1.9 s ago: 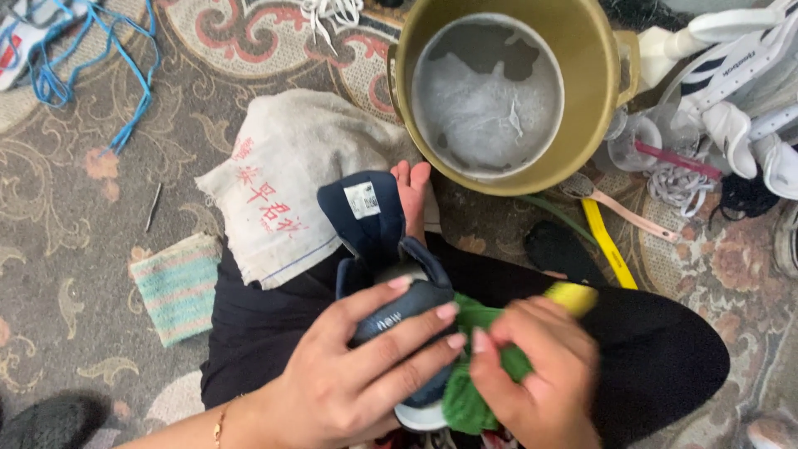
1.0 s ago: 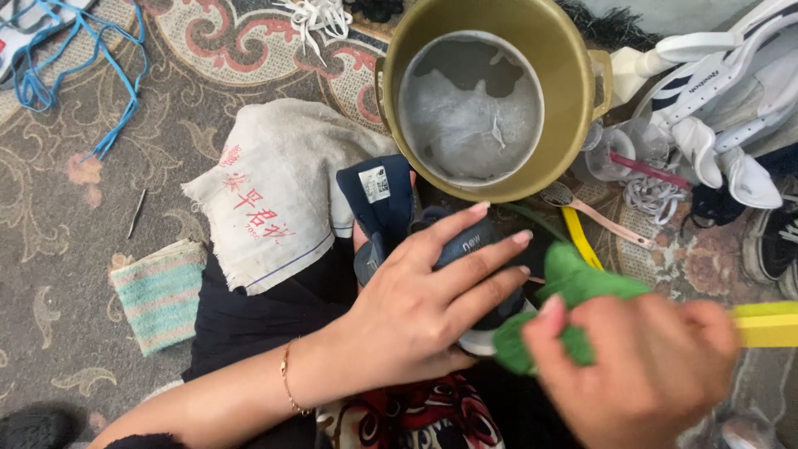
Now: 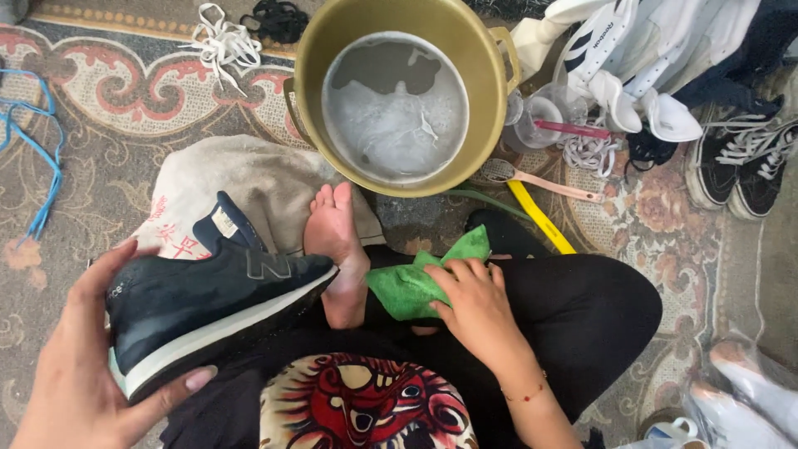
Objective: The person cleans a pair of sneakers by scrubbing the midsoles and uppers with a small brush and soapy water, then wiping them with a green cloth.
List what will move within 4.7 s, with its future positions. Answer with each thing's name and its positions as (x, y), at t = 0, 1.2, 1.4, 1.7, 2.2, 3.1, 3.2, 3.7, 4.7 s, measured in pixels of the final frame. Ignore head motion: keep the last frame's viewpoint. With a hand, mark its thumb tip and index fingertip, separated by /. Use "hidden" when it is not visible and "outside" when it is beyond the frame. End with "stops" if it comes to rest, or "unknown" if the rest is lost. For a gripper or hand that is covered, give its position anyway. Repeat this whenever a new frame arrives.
navy New Balance sneaker: (212, 299) (287, 235) (272, 239) (285, 208) (329, 221) (328, 216) (319, 221) (321, 236) (327, 232)
green cloth: (421, 282) (359, 315) stops
magenta toothbrush: (572, 128) (572, 128) (537, 120) (548, 125) (568, 142) (556, 147) (578, 138) (585, 131) (396, 198)
left hand: (208, 381)/(134, 252) (334, 269)/(299, 243) (318, 256)/(314, 242) (306, 252)/(313, 243) (335, 253)/(347, 241) (337, 262)/(335, 235) (330, 265)/(329, 234) (312, 278)/(323, 246) (316, 281)/(328, 236)
right hand: (436, 303)/(427, 270) (552, 151)/(560, 131) (556, 129)/(555, 124) (564, 125)/(564, 127) (584, 162)/(585, 159) (571, 171)/(572, 164) (573, 169)/(577, 163) (584, 160)/(581, 154) (428, 183)/(438, 213)

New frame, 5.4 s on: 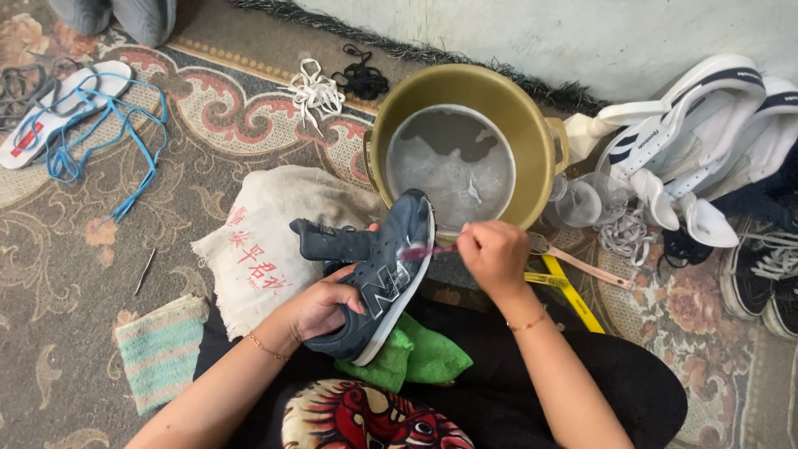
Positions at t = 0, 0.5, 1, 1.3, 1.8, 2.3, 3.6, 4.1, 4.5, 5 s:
navy New Balance sneaker: (378, 274) (369, 278) (367, 283) (368, 280) (378, 276) (384, 275) (400, 281) (392, 279) (397, 282) (403, 275)
magenta toothbrush: (439, 249) (427, 212) (426, 223) (453, 222) (605, 210) (629, 212) (489, 220) (449, 266) (456, 267) (421, 307)
left hand: (363, 315)/(379, 275) (267, 262)/(297, 252) outside (173, 301)/(177, 283) (383, 288)/(382, 284) (399, 306)/(393, 284) (405, 319)/(409, 288) (399, 316)/(404, 289) (378, 299)/(393, 292) (377, 276)/(420, 279)
right hand: (469, 224)/(479, 250) (433, 231)/(437, 202) (420, 244)/(430, 207) (461, 237)/(463, 210) (625, 224)/(632, 225) (632, 227)/(639, 231) (506, 213)/(518, 237) (479, 237)/(492, 258) (494, 246)/(501, 272) (457, 275)/(465, 300)

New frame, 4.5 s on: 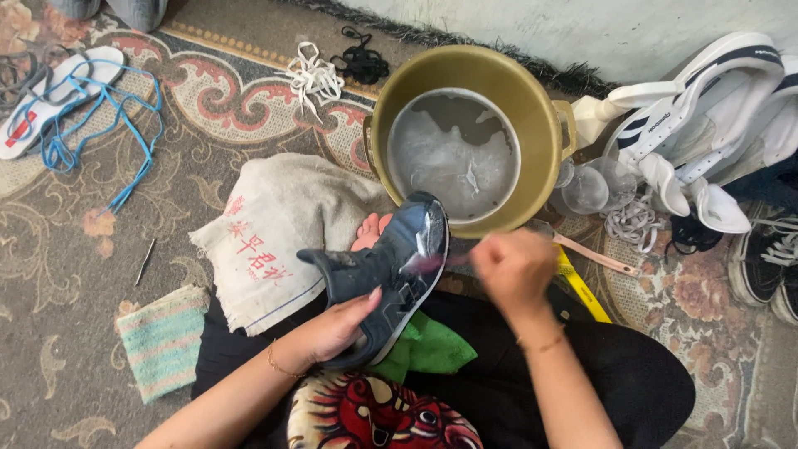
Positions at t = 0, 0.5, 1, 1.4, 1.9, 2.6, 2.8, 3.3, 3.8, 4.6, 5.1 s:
magenta toothbrush: (449, 261) (412, 302) (436, 271) (417, 306) (445, 273) (434, 305) (431, 309) (463, 280) (445, 299) (437, 296) (424, 293)
left hand: (370, 293)/(387, 285) (366, 271)/(413, 273) (360, 269)/(411, 272) (367, 266)/(418, 266) (352, 259)/(406, 263) (335, 247)/(394, 252) (338, 248)/(394, 255) (341, 248)/(397, 255) (343, 254)/(402, 259) (366, 264)/(401, 267) (359, 263)/(410, 264)
right hand: (489, 239)/(496, 266) (450, 269)/(458, 295) (461, 263)/(467, 288) (458, 278)/(462, 302) (472, 260)/(477, 290) (469, 275)/(472, 300) (460, 279)/(468, 301) (483, 266)/(488, 292) (471, 277)/(477, 301) (468, 276)/(471, 306) (459, 276)/(457, 303)

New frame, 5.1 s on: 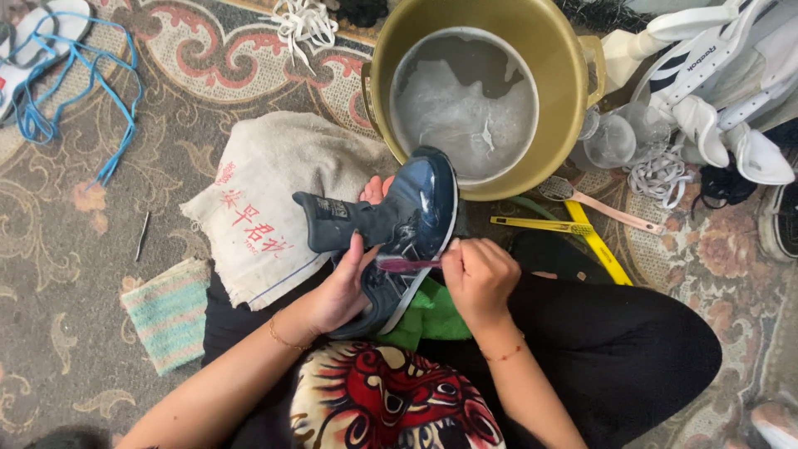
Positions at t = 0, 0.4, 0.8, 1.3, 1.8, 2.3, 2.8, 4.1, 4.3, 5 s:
navy New Balance sneaker: (399, 237) (382, 243) (333, 214) (403, 254) (394, 254) (397, 247) (374, 262) (392, 245) (394, 244) (383, 250)
green cloth: (428, 316) (428, 316) (391, 321) (459, 264) (419, 153) (446, 126) (400, 246) (390, 303) (394, 313) (467, 311)
magenta toothbrush: (426, 264) (472, 243) (404, 299) (477, 271) (423, 118) (468, 72) (396, 300) (374, 346) (379, 348) (495, 300)
left hand: (355, 236)/(411, 235) (328, 235)/(395, 236) (265, 242)/(364, 235) (392, 277)/(407, 278) (417, 277)/(424, 258) (396, 283)/(415, 252) (356, 278)/(408, 275) (356, 273)/(416, 271) (356, 273)/(414, 280) (337, 258)/(402, 244)
right hand: (463, 246)/(462, 273) (480, 271)/(487, 269) (404, 327)/(412, 309) (443, 295)/(490, 260) (419, 183)/(442, 159) (433, 125)/(463, 111) (411, 289)/(401, 257) (401, 332)/(402, 314) (408, 331)/(407, 321) (466, 327)/(469, 298)

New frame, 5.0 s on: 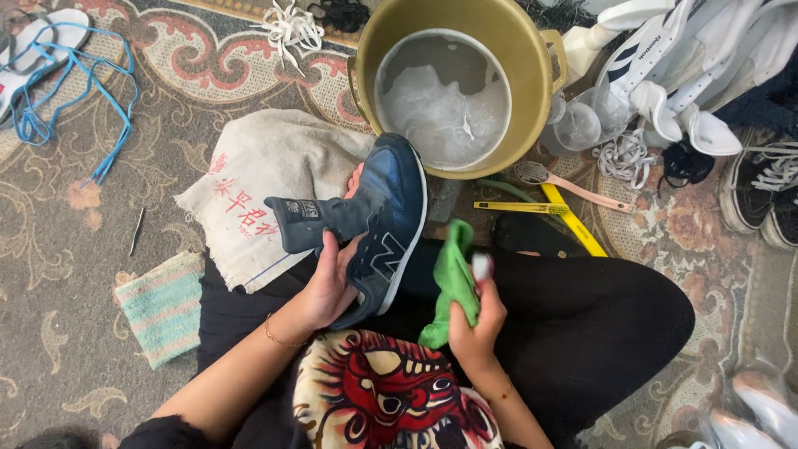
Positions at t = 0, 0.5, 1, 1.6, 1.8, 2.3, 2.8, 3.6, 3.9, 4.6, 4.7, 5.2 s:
navy New Balance sneaker: (373, 228) (370, 224) (331, 179) (364, 198) (353, 196) (353, 195) (373, 206) stops
green cloth: (454, 281) (397, 283) (392, 291) (394, 299) stops
magenta toothbrush: (481, 274) (383, 333) (422, 308) (593, 130) (581, 140) (609, 154) (451, 231) (423, 235) (427, 231) (402, 261) stops
left hand: (329, 234)/(391, 225) (347, 254)/(400, 250) (284, 203)/(353, 175) (347, 217)/(365, 227) (342, 214)/(363, 220) (340, 207)/(355, 238) (339, 218)/(366, 227) (347, 207)/(385, 206) (354, 206)/(394, 211) (364, 206)/(385, 214) (355, 204)/(386, 211) (349, 204)/(385, 208)
right hand: (455, 302)/(457, 274) (399, 325)/(401, 306) (437, 314)/(424, 289) (615, 155)/(612, 148) (609, 146)/(607, 147) (615, 182)/(617, 163) (467, 218)/(480, 238) (438, 217)/(450, 246) (440, 218)/(450, 249) (419, 233)/(430, 258) stops

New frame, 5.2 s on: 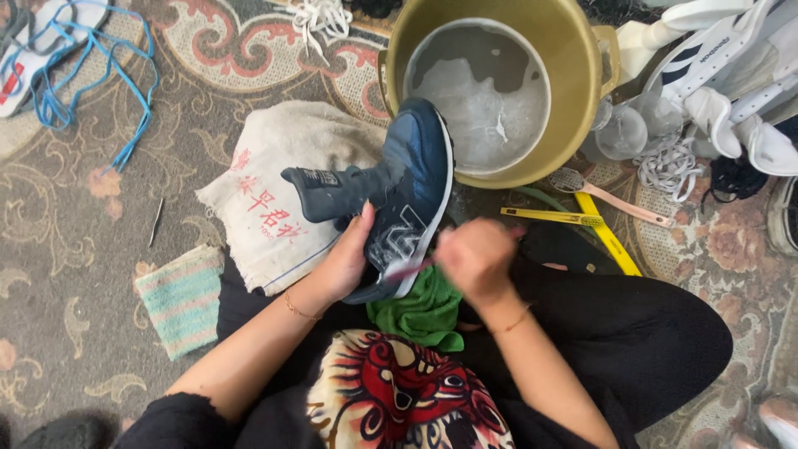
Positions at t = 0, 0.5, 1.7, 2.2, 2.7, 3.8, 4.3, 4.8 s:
magenta toothbrush: (430, 262) (446, 245) (430, 272) (439, 257) (433, 266) (432, 277) (417, 287) (426, 281)
left hand: (373, 200)/(410, 205) (361, 197)/(403, 197) (354, 195)/(399, 195) (355, 197)/(398, 195) (355, 196)/(398, 194) (373, 201)/(405, 195) (383, 202)/(412, 205) (384, 199)/(409, 193)
right hand: (446, 235)/(457, 258) (461, 224)/(470, 249) (443, 242)/(455, 258) (454, 233)/(463, 255) (451, 234)/(459, 255) (440, 253)/(450, 273) stops

